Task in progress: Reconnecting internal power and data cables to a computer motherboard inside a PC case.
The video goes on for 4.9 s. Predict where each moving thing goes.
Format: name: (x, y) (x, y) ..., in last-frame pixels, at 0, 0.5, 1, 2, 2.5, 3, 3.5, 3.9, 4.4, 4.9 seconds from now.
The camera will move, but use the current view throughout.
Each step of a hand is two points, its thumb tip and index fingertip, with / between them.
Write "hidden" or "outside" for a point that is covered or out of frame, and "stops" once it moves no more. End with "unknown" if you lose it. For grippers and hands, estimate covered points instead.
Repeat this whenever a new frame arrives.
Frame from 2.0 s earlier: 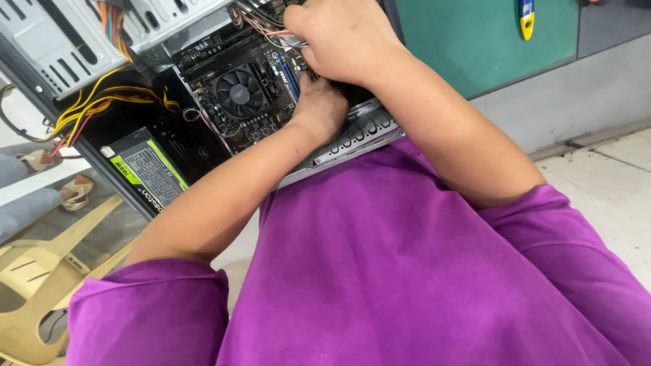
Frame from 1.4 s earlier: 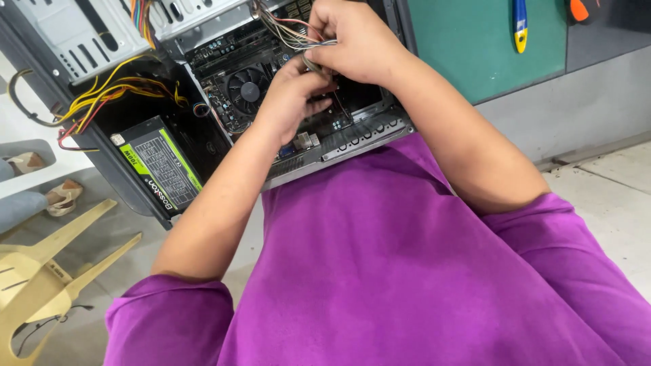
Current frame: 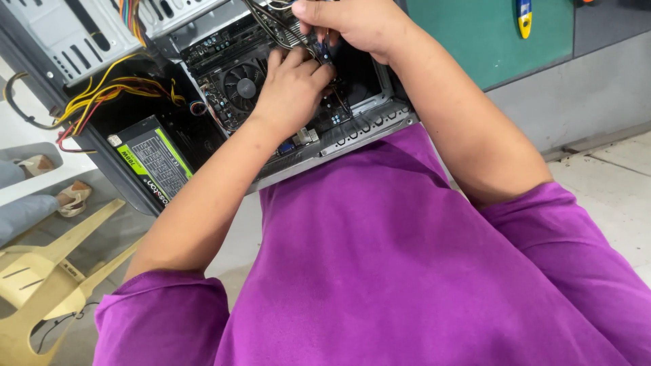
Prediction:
left hand: (318, 83)/(327, 74) (337, 87)/(335, 70) (329, 82)/(320, 78) (326, 78)/(324, 80) (317, 83)/(327, 77) (318, 84)/(322, 82) (311, 88)/(322, 87) (316, 84)/(323, 81) (317, 82)/(326, 75) (320, 83)/(331, 80)

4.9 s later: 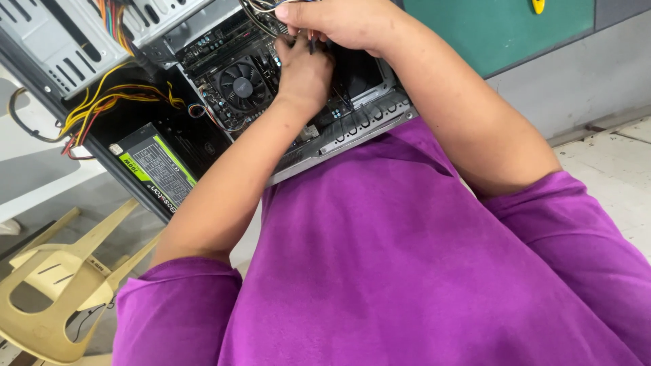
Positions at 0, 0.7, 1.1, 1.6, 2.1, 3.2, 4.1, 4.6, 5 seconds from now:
bundle of thin multicolored front-panel wires: (265, 10) (265, 9) (266, 11) (270, 4) (274, 5) (267, 2) (261, 35) (264, 29) (266, 35)
left hand: (316, 77)/(328, 74) (313, 79)/(329, 75) (310, 71)/(325, 47) (330, 87)/(333, 67) (317, 74)/(325, 64) (322, 65)/(333, 36) (262, 47)/(273, 56) (277, 60)/(277, 48) (283, 71)/(282, 67)
right hand: (280, 12)/(292, 36) (281, 16)/(291, 32) (282, 15)/(298, 37) (284, 14)/(293, 28) (286, 19)/(287, 9) (279, 8)/(293, 22) (289, 49)/(300, 52) (287, 39)/(293, 37) (305, 43)/(295, 28)

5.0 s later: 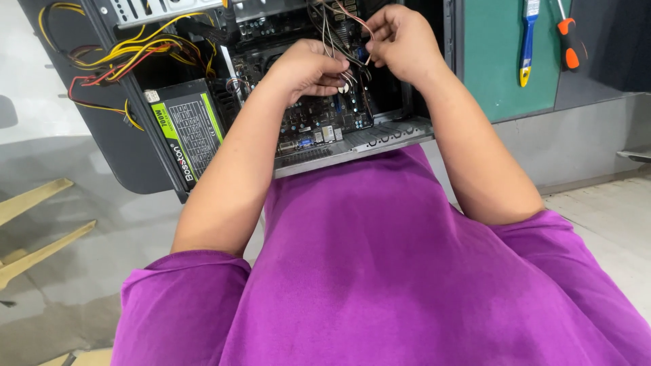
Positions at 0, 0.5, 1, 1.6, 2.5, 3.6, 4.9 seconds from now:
bundle of thin multicolored front-panel wires: (341, 30) (343, 31) (347, 31) (346, 31) (347, 29) (348, 34) (355, 28)
left hand: (348, 65)/(345, 63) (351, 67)/(348, 49) (351, 69)/(355, 37) (346, 60)/(343, 63) (355, 56)/(348, 61) (358, 48)/(347, 48) (346, 42)/(347, 47)
right hand: (369, 48)/(366, 33) (352, 64)/(357, 65) (355, 57)/(359, 66) (360, 55)/(364, 57) (353, 43)/(358, 44) (352, 62)/(361, 61) (351, 66)/(359, 63)

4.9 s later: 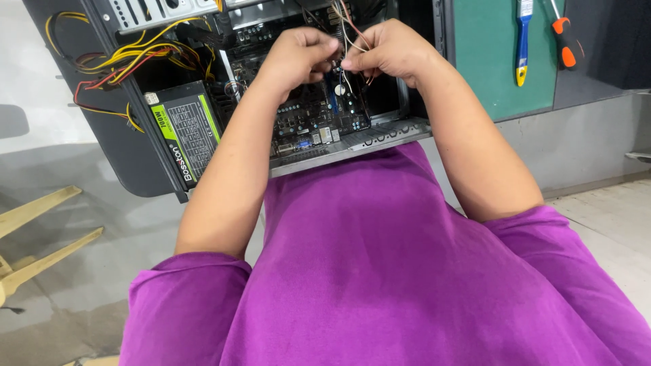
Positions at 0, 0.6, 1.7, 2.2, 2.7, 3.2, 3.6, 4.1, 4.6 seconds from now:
bundle of thin multicolored front-panel wires: (345, 30) (339, 43) (329, 47) (326, 49) (328, 49) (321, 51) (320, 52) (326, 52) (323, 48)
left hand: (337, 43)/(338, 49) (344, 77)/(339, 82) (325, 77)/(332, 80) (333, 102)/(332, 93) (334, 103)/(335, 95) (340, 95)/(339, 90) (335, 95)/(334, 96) (324, 98)/(327, 99) (319, 86)/(320, 90)
right hand: (342, 67)/(350, 64) (354, 34)/(357, 11) (337, 83)/(343, 86) (336, 86)/(338, 87) (333, 91)/(336, 88) (333, 86)/(337, 84) (333, 88)/(335, 84) (328, 82)/(337, 99) (331, 75)/(339, 83)

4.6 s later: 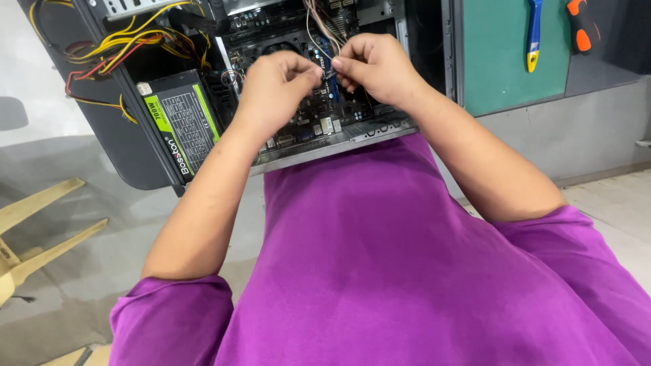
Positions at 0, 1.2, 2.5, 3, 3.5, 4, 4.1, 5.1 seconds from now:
bundle of thin multicolored front-panel wires: (322, 33) (315, 34) (319, 36) (323, 31) (323, 28) (322, 30) (322, 30) (336, 17)
left hand: (318, 73)/(320, 78) (326, 72)/(329, 80) (331, 73)/(334, 81) (339, 70)/(341, 75) (347, 62)/(351, 65) (341, 65)/(343, 76) (342, 65)/(340, 79) (326, 75)/(356, 41)
right hand: (331, 62)/(339, 71) (329, 75)/(334, 70) (333, 63)/(337, 71) (341, 58)/(347, 57) (342, 52)/(349, 50) (345, 58)/(347, 58) (343, 61)/(346, 59) (365, 19)/(370, 21)

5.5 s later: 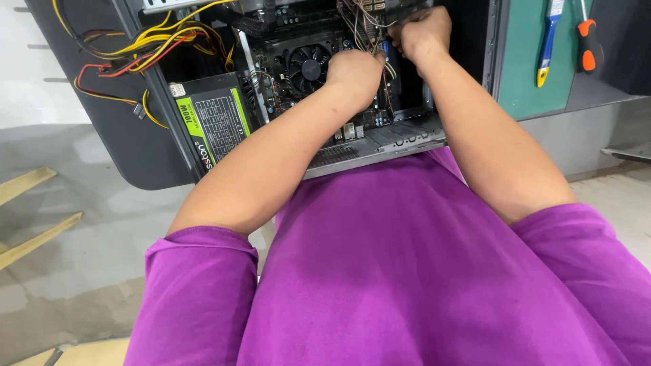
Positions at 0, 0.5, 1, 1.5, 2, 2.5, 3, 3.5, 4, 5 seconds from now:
bundle of thin multicolored front-panel wires: (367, 25) (367, 27) (366, 28) (364, 19) (387, 18) (387, 26) (383, 18) (385, 17) (382, 19) (373, 30)
left hand: (353, 89)/(380, 54) (354, 84)/(380, 54) (355, 83)/(380, 54) (371, 48)/(380, 45) (398, 46)/(400, 42) (371, 41)/(370, 30) (398, 50)/(401, 45) (398, 45)/(394, 47) (396, 45)/(394, 48) (369, 48)/(362, 44)
right hand: (391, 31)/(397, 34) (387, 30)/(390, 34) (388, 32)/(390, 35) (383, 40)/(390, 45) (404, 39)/(408, 41) (401, 43)/(405, 44) (399, 46)/(403, 46) (401, 44)/(405, 44) (396, 43)/(401, 43) (397, 40)/(408, 48)

